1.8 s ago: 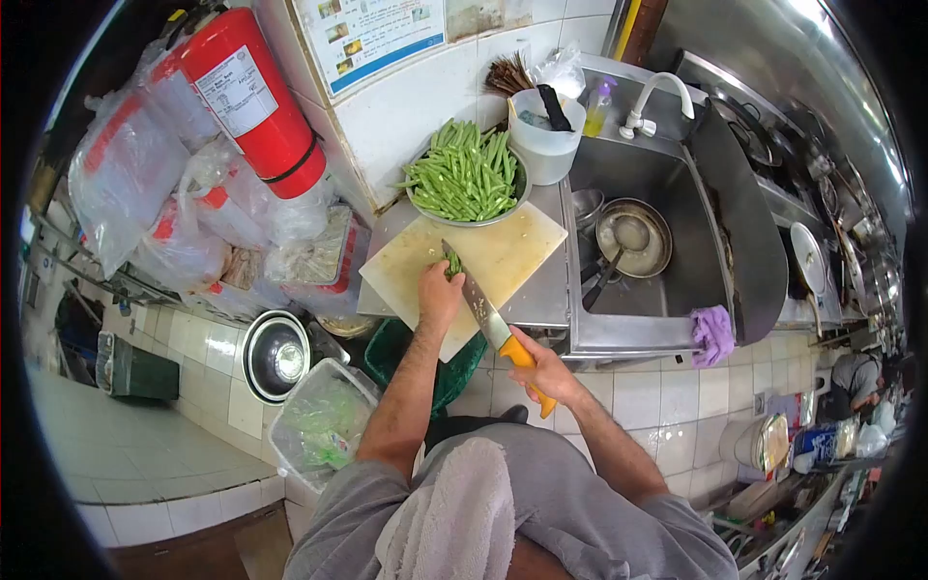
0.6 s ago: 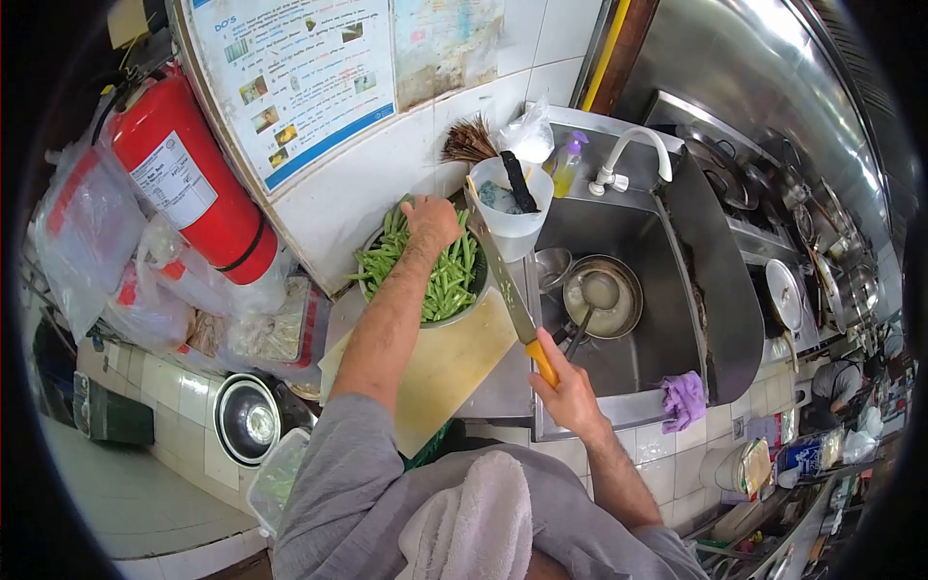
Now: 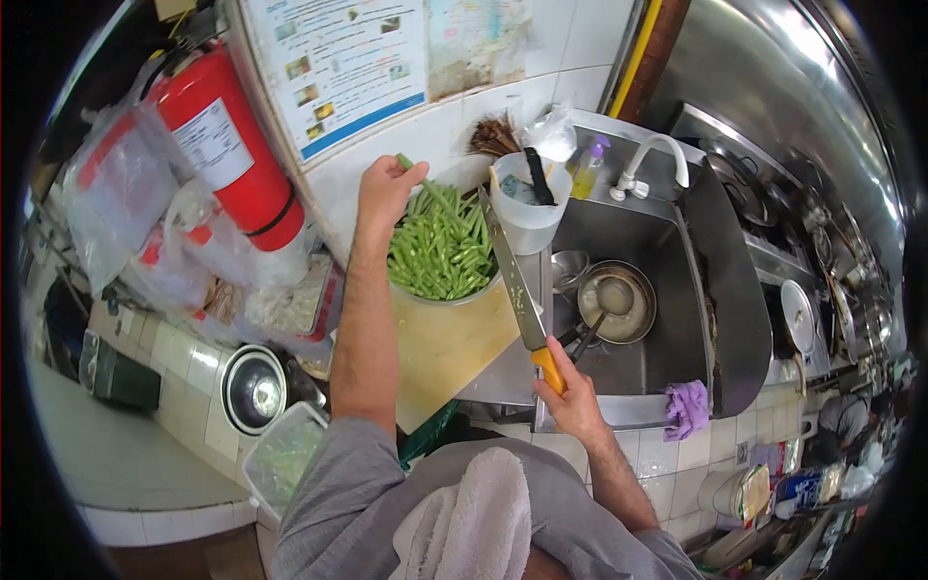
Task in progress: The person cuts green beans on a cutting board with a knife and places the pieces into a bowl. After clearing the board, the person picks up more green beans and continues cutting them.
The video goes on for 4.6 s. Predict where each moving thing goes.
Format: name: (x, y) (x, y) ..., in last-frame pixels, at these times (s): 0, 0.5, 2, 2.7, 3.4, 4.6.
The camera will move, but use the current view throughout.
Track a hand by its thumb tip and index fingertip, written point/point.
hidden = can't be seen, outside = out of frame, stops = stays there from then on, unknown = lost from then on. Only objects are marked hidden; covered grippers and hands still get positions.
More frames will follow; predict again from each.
knife with orange handle: (525, 312) (468, 383) (433, 400) (438, 398) (428, 395) (433, 417)
green bean: (405, 162) (399, 349) (393, 346) (397, 335) stops
left hand: (429, 163)/(415, 172) (388, 323)/(371, 331) (402, 384)/(399, 361) (405, 358)/(403, 345) stops
right hand: (536, 382)/(549, 333) (504, 441)/(497, 397) (455, 459)/(458, 415) (459, 456)/(461, 412) (453, 460)/(452, 416) (454, 478)/(455, 436)

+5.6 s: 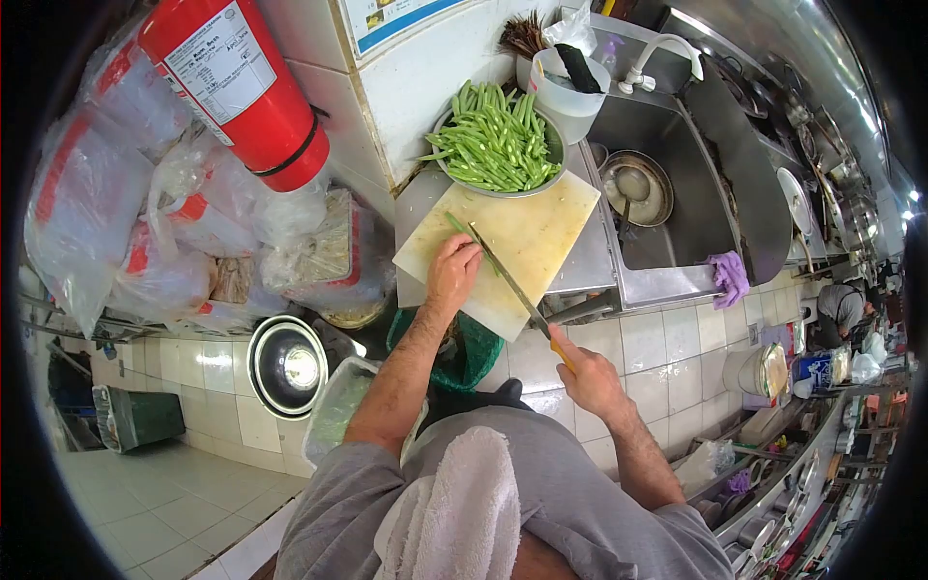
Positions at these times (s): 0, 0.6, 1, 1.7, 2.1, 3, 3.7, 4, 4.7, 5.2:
knife with orange handle: (523, 302) (512, 287) (503, 270) (495, 266) (507, 278) (512, 292) (504, 279) (505, 281) (509, 282) (494, 263)
green bean: (473, 242) (468, 238) (473, 241) (480, 241) (487, 249) (497, 256) stops
right hand: (562, 366)/(554, 321) (543, 347)/(536, 302) (533, 332)/(528, 287) (523, 320)/(515, 275) (535, 342)/(533, 296) (541, 356)/(538, 307) (532, 342)/(525, 294) (535, 347)/(530, 299) (541, 342)/(535, 295) (521, 314)/(514, 268)

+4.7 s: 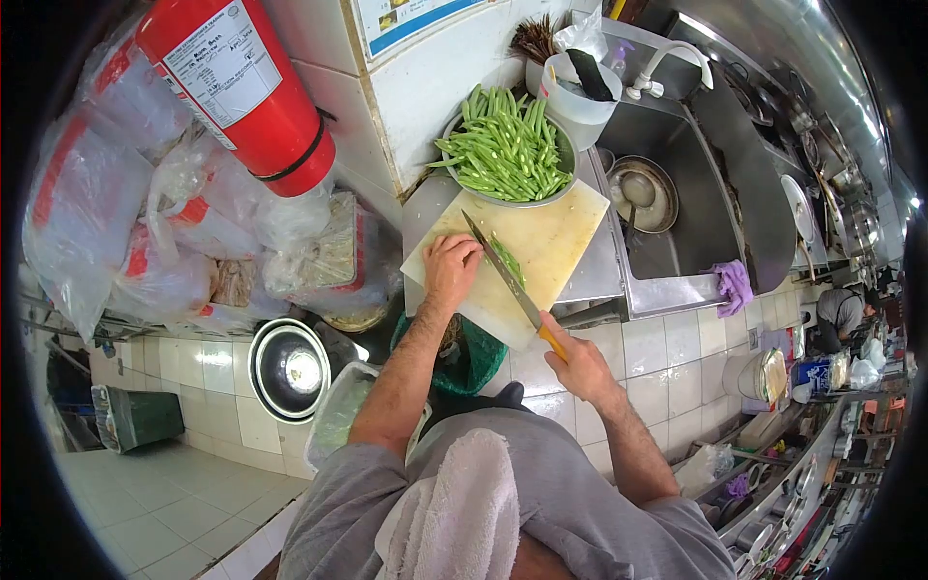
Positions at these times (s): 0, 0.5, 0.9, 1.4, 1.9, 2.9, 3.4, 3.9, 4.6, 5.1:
knife with orange handle: (519, 293) (504, 273) (524, 287) (543, 313) (564, 307) (596, 167) (616, 188) (621, 206) (597, 288) (572, 308)
green bean: (506, 261) (506, 261) (507, 263) (506, 259) (508, 220) hidden hidden hidden hidden hidden
green bean: hidden hidden hidden hidden hidden hidden hidden hidden (473, 261) (492, 271)
left hand: (479, 251)/(477, 245) (479, 252)/(479, 245) (479, 252)/(480, 246) (517, 267)/(491, 244) (513, 235)/(492, 216) (509, 293)/(506, 289) (516, 99)/(505, 104) (486, 91)/(473, 88) (437, 225)/(430, 234) (475, 266)/(458, 257)
right hand: (551, 354)/(546, 307) (531, 325)/(524, 279) (559, 352)/(552, 305) (558, 369)/(562, 321) (583, 354)/(578, 297) (616, 229)/(619, 177) (633, 254)/(640, 207) (636, 271)/(643, 225) (632, 341)/(626, 296) (611, 356)/(600, 312)

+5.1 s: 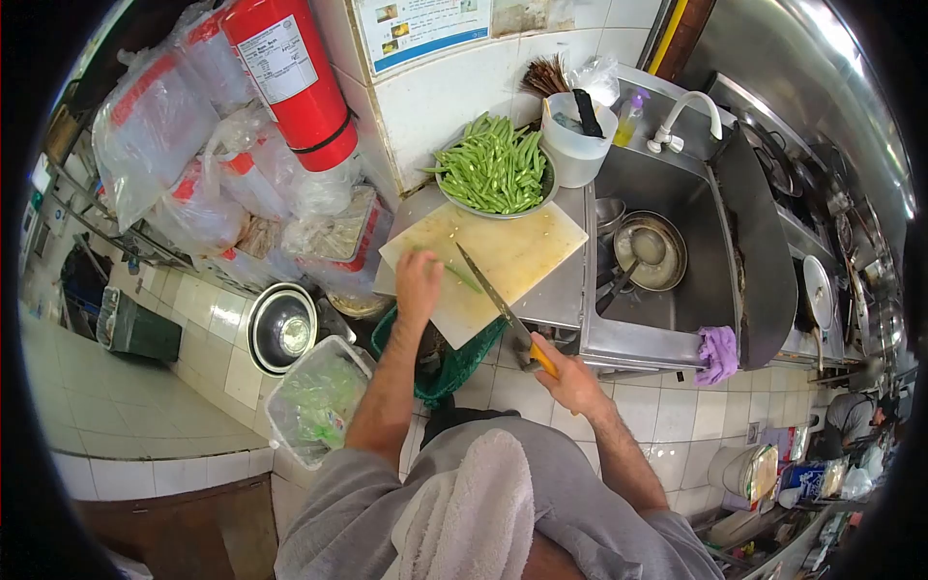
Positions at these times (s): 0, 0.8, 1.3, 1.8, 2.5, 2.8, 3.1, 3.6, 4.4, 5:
knife with orange handle: (509, 316) (491, 314) (486, 312) (492, 308) (467, 276) (490, 315) (477, 293) (464, 280) (477, 304) (482, 292)
green bean: (454, 271) (443, 254) (441, 251) (446, 254) (443, 255) (445, 254) (451, 267) (448, 261) (465, 271) (470, 275)
left hand: (439, 262)/(428, 251) (464, 282)/(462, 271) (462, 281)/(461, 270) (464, 280)/(459, 267) (458, 275)/(458, 266) (456, 269)/(449, 253) (453, 267)/(450, 257) (453, 268)/(449, 256) (449, 264)/(445, 252) (448, 260)/(444, 248)
right hand: (539, 375)/(537, 328) (515, 381)/(516, 336) (511, 381)/(506, 337) (517, 373)/(516, 329) (492, 337)/(487, 294) (513, 373)/(515, 330) (504, 353)/(502, 309) (488, 344)/(486, 300) (502, 369)/(498, 323) (510, 350)/(504, 304)

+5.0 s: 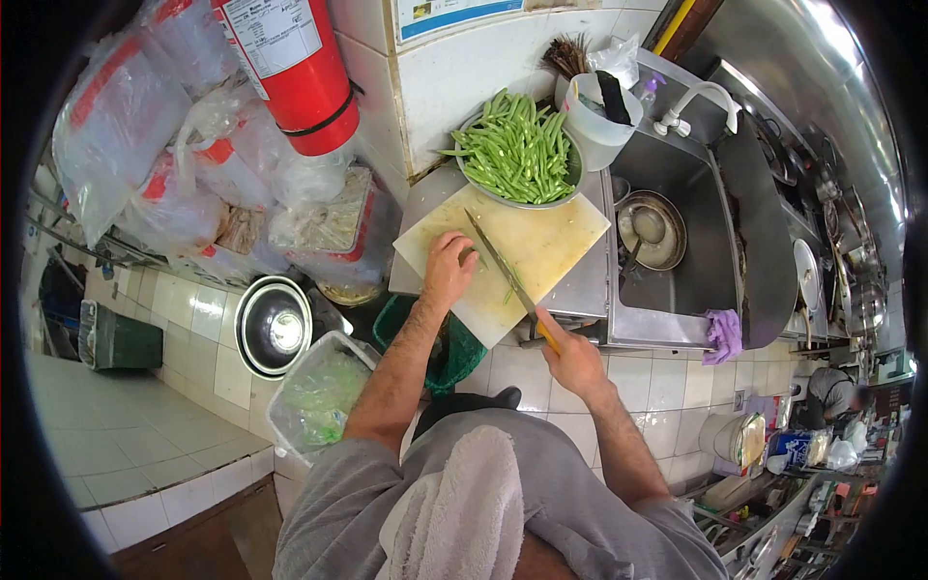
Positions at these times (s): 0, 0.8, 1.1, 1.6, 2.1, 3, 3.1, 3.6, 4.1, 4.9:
knife with orange handle: (516, 289) (495, 272) (517, 293) (510, 294) (484, 262) (546, 270) (561, 274) (578, 294) (583, 284) (543, 281)
green bean: (502, 270) (502, 263) (503, 265) (500, 261) (499, 263) (512, 253) (509, 249) (529, 258) (529, 258) (502, 242)
left hand: (473, 253)/(468, 240) (470, 247)/(469, 238) (468, 244)/(466, 236) (468, 245)/(467, 240) (465, 245)/(465, 241) (520, 261)/(507, 234) (534, 288)/(515, 249) (560, 141)/(556, 133) (560, 121)/(556, 113) (448, 172)/(433, 159)
right hand: (548, 347)/(542, 301) (524, 331)/(521, 284) (549, 354)/(545, 308) (536, 356)/(535, 306) (515, 324)/(510, 278) (582, 326)/(573, 283) (599, 328)/(591, 285) (614, 336)/(604, 297) (614, 331)/(607, 291) (578, 325)/(565, 286)

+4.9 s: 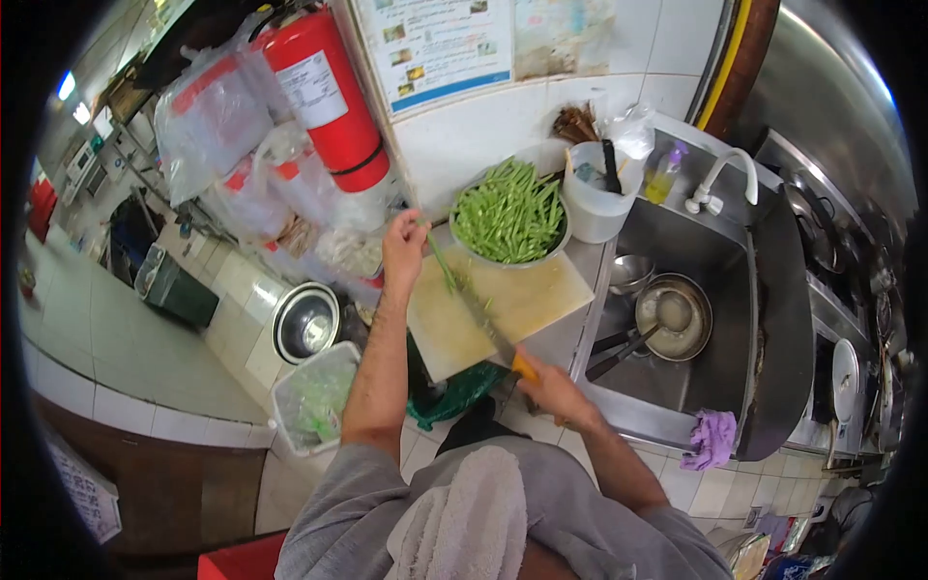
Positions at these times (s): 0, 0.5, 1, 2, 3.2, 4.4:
knife with orange handle: (496, 333) (470, 335) (457, 339) (448, 321) (446, 332) (443, 316)
green bean: (441, 260) (445, 301) (437, 299) (438, 300) (439, 294) (445, 309)
left hand: (425, 222)/(419, 210) (435, 281)/(431, 265) (441, 311)/(441, 301) (439, 309)/(439, 302) (438, 305)/(440, 300) (439, 299)/(438, 292)
right hand: (521, 384)/(518, 344) (490, 389)/(493, 347) (468, 399)/(476, 357) (456, 382)/(461, 341) (452, 390)/(457, 348) (450, 382)/(458, 342)

